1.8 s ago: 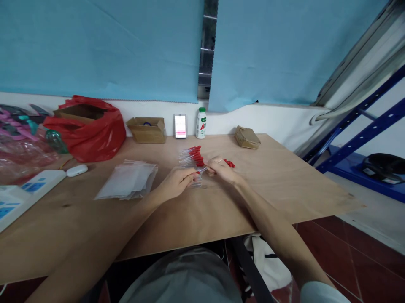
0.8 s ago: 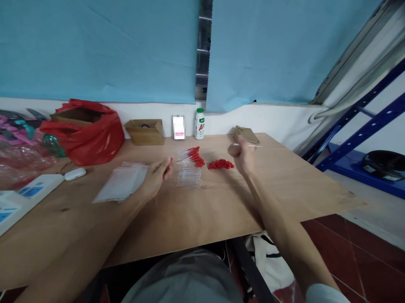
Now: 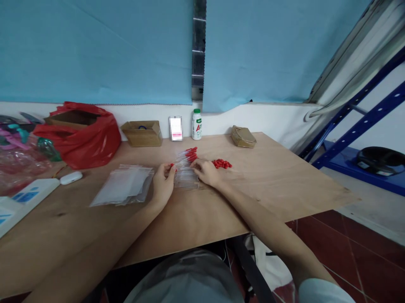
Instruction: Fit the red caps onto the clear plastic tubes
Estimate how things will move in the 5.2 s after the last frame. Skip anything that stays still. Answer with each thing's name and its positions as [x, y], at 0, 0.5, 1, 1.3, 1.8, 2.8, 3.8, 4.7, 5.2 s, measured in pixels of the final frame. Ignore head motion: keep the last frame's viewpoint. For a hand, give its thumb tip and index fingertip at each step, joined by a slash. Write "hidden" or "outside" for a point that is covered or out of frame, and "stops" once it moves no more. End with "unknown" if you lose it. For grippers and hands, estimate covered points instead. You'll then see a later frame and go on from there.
left hand: [175, 167]/[173, 167] [175, 166]/[173, 167] [181, 162]/[185, 163] [178, 163]/[182, 163] [177, 164]/[180, 164] [178, 165]/[181, 163] [188, 175]/[190, 175] stops
right hand: [193, 169]/[191, 169] [189, 174]/[188, 173] [198, 164]/[196, 160] [228, 155]/[229, 154] [232, 159]/[230, 163] [201, 163]/[200, 161] [194, 173]/[195, 172] stops

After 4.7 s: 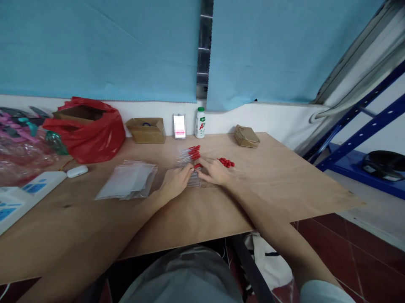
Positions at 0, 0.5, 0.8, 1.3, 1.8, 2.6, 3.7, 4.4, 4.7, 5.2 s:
left hand: [192, 171]/[193, 171] [192, 171]/[193, 174] [193, 171]/[194, 173] [192, 171]/[191, 176] [194, 170]/[193, 175] [195, 168]/[196, 167] [190, 170]/[192, 171] [191, 167]/[192, 169] [191, 166]/[191, 169] [196, 157]/[193, 167]
right hand: [197, 170]/[196, 168] [197, 171]/[196, 170] [198, 171]/[197, 173] [198, 171]/[198, 172] [200, 167]/[205, 174] [201, 159]/[207, 170] [203, 169]/[201, 172] [201, 163]/[201, 165] [198, 159]/[201, 163] [200, 151]/[200, 155]

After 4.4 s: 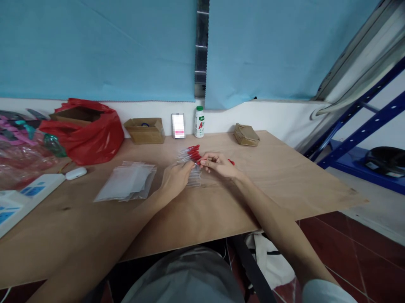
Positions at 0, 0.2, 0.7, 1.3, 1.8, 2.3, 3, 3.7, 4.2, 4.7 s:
left hand: [190, 168]/[192, 169] [190, 166]/[191, 169] [195, 157]/[193, 167] [191, 161]/[189, 172] [190, 168]/[192, 171] [191, 169]/[193, 168] [190, 166]/[192, 173] [191, 167]/[192, 169] [191, 168]/[193, 173] [194, 170]/[195, 176]
right hand: [200, 163]/[201, 165] [198, 159]/[200, 163] [199, 151]/[199, 155] [195, 159]/[192, 158] [195, 168]/[192, 167] [198, 167]/[193, 168] [197, 168]/[192, 168] [195, 169]/[190, 163] [197, 169]/[193, 169] [196, 166]/[196, 168]

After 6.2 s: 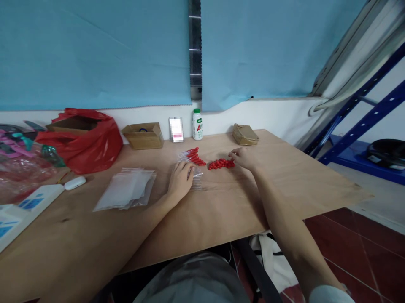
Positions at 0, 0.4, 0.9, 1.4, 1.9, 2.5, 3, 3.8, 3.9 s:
thin clear tube with red cap: hidden hidden hidden hidden hidden [201, 161] [202, 158] [231, 137] [222, 142]
left hand: [193, 169]/[196, 168] [196, 160]/[200, 159] [182, 144]/[188, 154] [182, 154]/[178, 135] [194, 161]/[195, 161] [194, 166]/[196, 165] [199, 163]/[200, 166] [188, 166]/[191, 169] [185, 162]/[188, 165]
right hand: [231, 154]/[229, 158] [227, 148]/[224, 149] [200, 164]/[196, 155] [201, 161]/[199, 163] [202, 160]/[198, 156] [201, 163]/[199, 162] [202, 155]/[204, 157] [231, 136]/[232, 140] [226, 138]/[227, 141]

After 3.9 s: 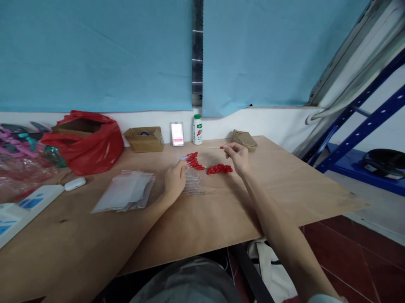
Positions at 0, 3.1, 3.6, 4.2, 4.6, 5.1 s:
left hand: [184, 166]/[187, 168] [188, 161]/[184, 175] [192, 173]/[193, 175] [190, 178]/[192, 179] [190, 177]/[193, 179] [191, 176]/[196, 176]
right hand: [225, 144]/[226, 146] [199, 169]/[202, 171] [197, 172]/[198, 170] [195, 176]/[197, 173] [195, 176]/[197, 173] [198, 174]/[200, 172]

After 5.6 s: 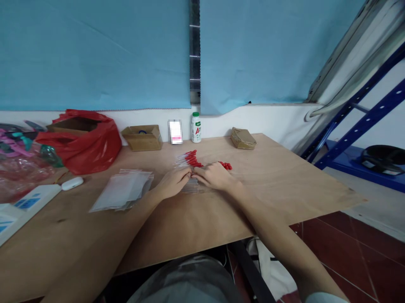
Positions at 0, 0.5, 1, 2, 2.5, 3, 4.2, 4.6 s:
left hand: [189, 175]/[191, 179] [188, 175]/[190, 178] [188, 175]/[192, 178] [186, 174]/[189, 176] [186, 174]/[190, 176] [188, 170]/[190, 170] [192, 173]/[190, 182] [192, 174]/[190, 183]

